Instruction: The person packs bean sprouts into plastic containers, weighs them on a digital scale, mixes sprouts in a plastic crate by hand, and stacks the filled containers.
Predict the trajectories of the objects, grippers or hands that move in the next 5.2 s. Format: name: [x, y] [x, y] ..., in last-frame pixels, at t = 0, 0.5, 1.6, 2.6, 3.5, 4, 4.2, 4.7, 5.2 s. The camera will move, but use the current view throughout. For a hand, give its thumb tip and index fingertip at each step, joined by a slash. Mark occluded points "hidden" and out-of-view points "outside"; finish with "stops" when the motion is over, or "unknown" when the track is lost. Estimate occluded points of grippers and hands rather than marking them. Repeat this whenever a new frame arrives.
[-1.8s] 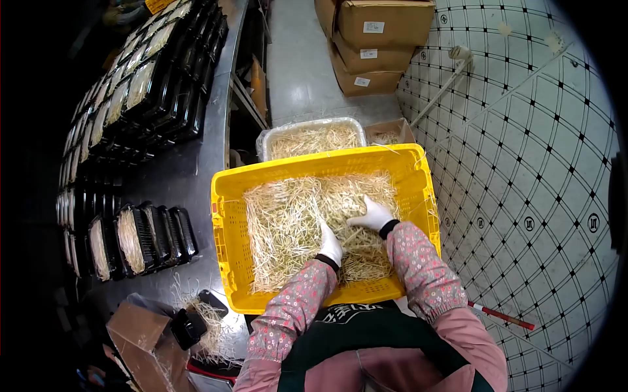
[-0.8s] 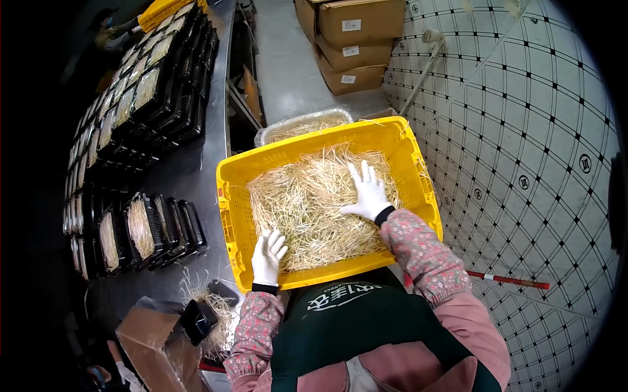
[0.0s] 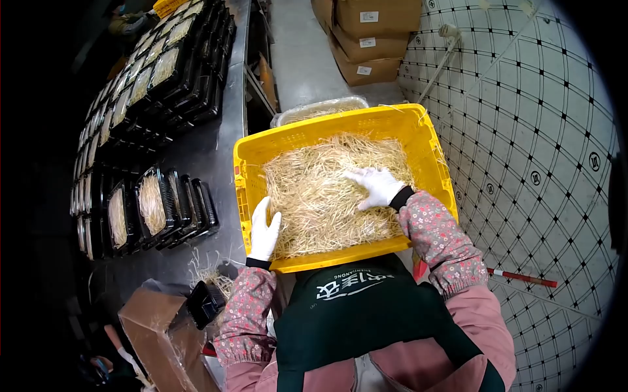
bunch of bean sprouts: hidden hidden hidden hidden hidden hidden hidden [332, 216] [330, 188]
left hand: [279, 216]/[267, 198] [314, 255]/[318, 247] [314, 205]/[302, 179] [316, 231]/[324, 201] [317, 213]/[312, 198] [316, 228]/[325, 197] [313, 227]/[293, 212] [311, 213]/[318, 212] [179, 300]/[170, 301]
right hand: [361, 210]/[344, 172] [360, 239]/[347, 228] [349, 193]/[337, 171] [333, 198]/[324, 164] [359, 197]/[347, 176] [344, 200]/[350, 161] [346, 170]/[365, 140] [330, 238]/[326, 189] [339, 209]/[335, 166]

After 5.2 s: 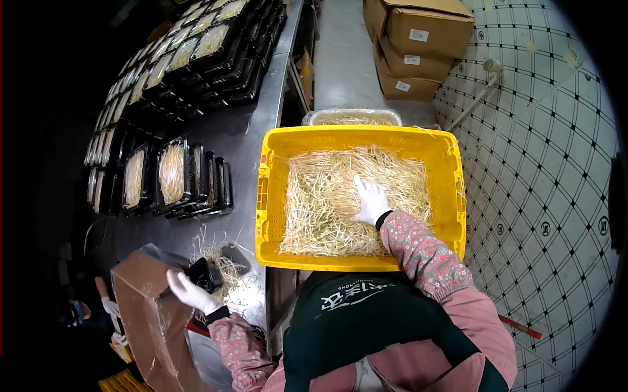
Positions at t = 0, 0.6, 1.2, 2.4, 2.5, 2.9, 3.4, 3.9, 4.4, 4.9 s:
black plastic tray: [203, 275] [212, 279] [183, 321] [203, 349] stops
bunch of bean sprouts: [350, 196] [342, 196] hidden [195, 359] [194, 361] [194, 367] [202, 372] [197, 358] [200, 359] [198, 351]
left hand: [178, 272]/[169, 271] [198, 295]/[200, 294] [191, 344]/[167, 342] [204, 365]/[189, 365] [205, 365]/[189, 366] outside [193, 372]/[185, 369] [202, 367]/[189, 367] [198, 381]/[190, 383] [204, 357]/[186, 352]
right hand: [354, 218]/[360, 176] [355, 214]/[347, 173] [201, 331]/[188, 322] [189, 347]/[190, 344] [181, 347]/[182, 343] [188, 306]/[187, 300] [205, 374]/[185, 373] [195, 349]/[191, 345] [183, 327]/[171, 314] [193, 344]/[192, 341]

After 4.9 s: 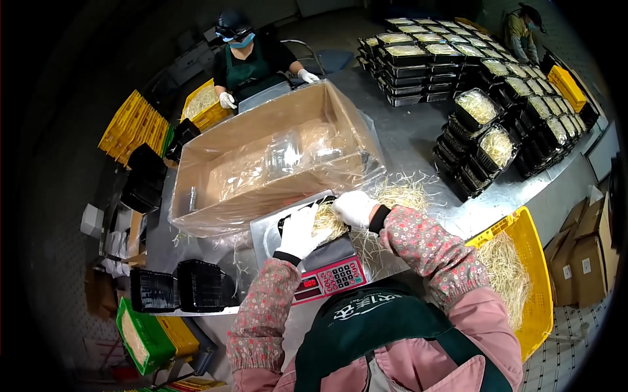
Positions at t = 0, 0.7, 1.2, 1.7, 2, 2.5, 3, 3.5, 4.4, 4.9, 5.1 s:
clear plastic lid: hidden hidden hidden hidden hidden hidden [317, 151] [296, 142] [312, 224] stops
bunch of bean sprouts: [327, 221] [308, 231] [318, 229] [321, 222] [314, 229] [313, 220] [327, 222] [313, 225] stops
left hand: [327, 233]/[315, 206] [275, 233]/[276, 222] [320, 240]/[307, 212] [316, 241]/[297, 209] [328, 241]/[306, 211] [326, 236]/[308, 207] [321, 217]/[316, 205] [262, 206]/[261, 194] [280, 222]/[278, 218] [279, 227]/[279, 222] [289, 251]/[288, 248]
right hand: [341, 214]/[343, 212] [313, 223]/[313, 216] [325, 234]/[311, 207] [371, 191]/[377, 188] [312, 231]/[312, 206] [306, 228]/[313, 210] [328, 155]/[329, 153] [326, 141]/[318, 135] [327, 199]/[329, 195] [331, 200]/[337, 201] [343, 228]/[348, 225]

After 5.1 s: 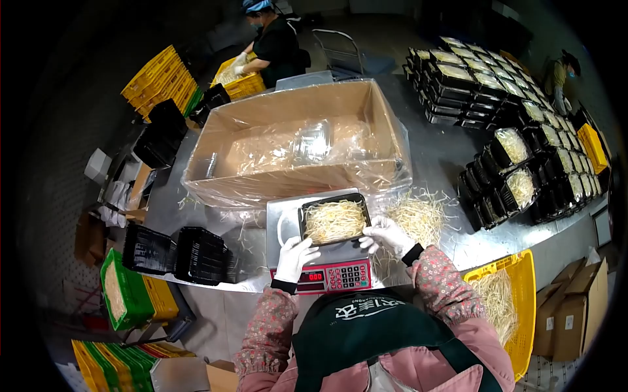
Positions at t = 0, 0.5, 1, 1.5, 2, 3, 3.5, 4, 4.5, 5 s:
black plastic tray: [335, 220] [330, 216] [327, 219] [449, 228] [530, 181] [514, 155] [524, 132] [530, 129] [530, 129] hidden
clear plastic lid: [335, 220] [330, 214] [333, 218] [458, 228] [535, 180] [518, 152] [526, 131] [531, 128] [531, 128] hidden
double stack of filled sprout containers: [498, 178] [498, 178] [498, 178] [498, 178] [498, 178] [504, 145] [514, 129] [516, 132] [516, 132] hidden
bunch of bean sprouts: [335, 220] [330, 216] [326, 221] [449, 228] [530, 180] [514, 154] [525, 132] [530, 129] [530, 129] hidden
left hand: [306, 241]/[305, 237] [314, 240]/[322, 247] [331, 234]/[339, 243] [357, 231]/[362, 239] [473, 176]/[474, 170] [479, 145]/[468, 144] [497, 124]/[486, 124] [489, 142]/[486, 146] [295, 169]/[276, 161] [209, 256]/[200, 254]
right hand: [366, 229]/[370, 228] [355, 203]/[367, 206] [320, 203]/[326, 193] [468, 229]/[471, 224] [541, 187]/[541, 193] [512, 178]/[517, 180] [521, 155]/[521, 161] [518, 182]/[519, 181] [455, 263]/[459, 251] [446, 264]/[452, 255]

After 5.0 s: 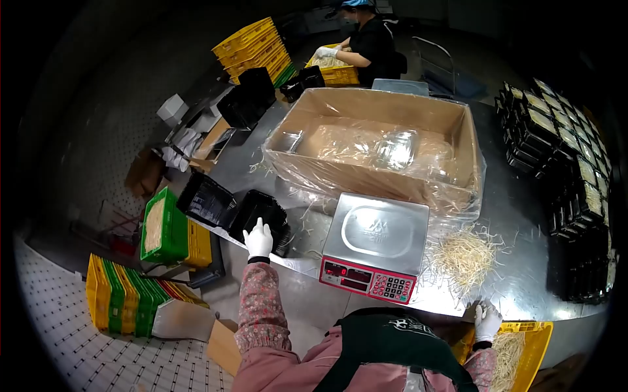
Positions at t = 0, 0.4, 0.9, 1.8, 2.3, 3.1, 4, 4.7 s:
black plastic tray: [261, 216] [258, 179] [494, 257] [508, 281] stops
left hand: [269, 225]/[260, 220] [264, 198]/[259, 198] [480, 263]/[485, 265] [498, 358]/[503, 355] [511, 374]/[522, 364] [488, 381]/[512, 373] [480, 351]/[493, 350] [514, 364]/[530, 358]
right hand: [480, 307]/[488, 300] [481, 305]/[483, 305] [459, 337]/[462, 332] outside outside outside outside outside

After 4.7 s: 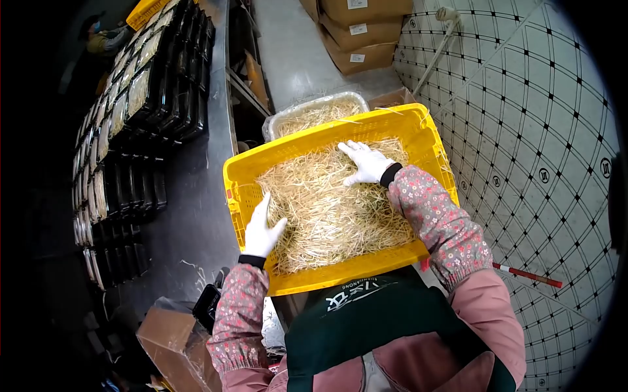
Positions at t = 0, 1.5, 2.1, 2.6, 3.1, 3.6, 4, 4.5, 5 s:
black plastic tray: [207, 307] [207, 307] [207, 307] [207, 307] [218, 300] [197, 345] [228, 386] [240, 388] [241, 390]
bunch of bean sprouts: hidden hidden [325, 227] [335, 188] [335, 199] [248, 275] [232, 389] [234, 387] [237, 389]
left hand: [284, 221]/[266, 193] [319, 238]/[310, 201] [317, 235]/[313, 232] [195, 303]/[182, 307] [213, 319]/[214, 321] [199, 354]/[179, 364] outside outside outside
right hand: [348, 184]/[341, 144] [340, 194]/[341, 156] [334, 255]/[326, 203] [344, 210]/[346, 160] [350, 210]/[345, 175] [268, 274]/[241, 254] [235, 389]/[219, 389] outside [230, 379]/[227, 377]

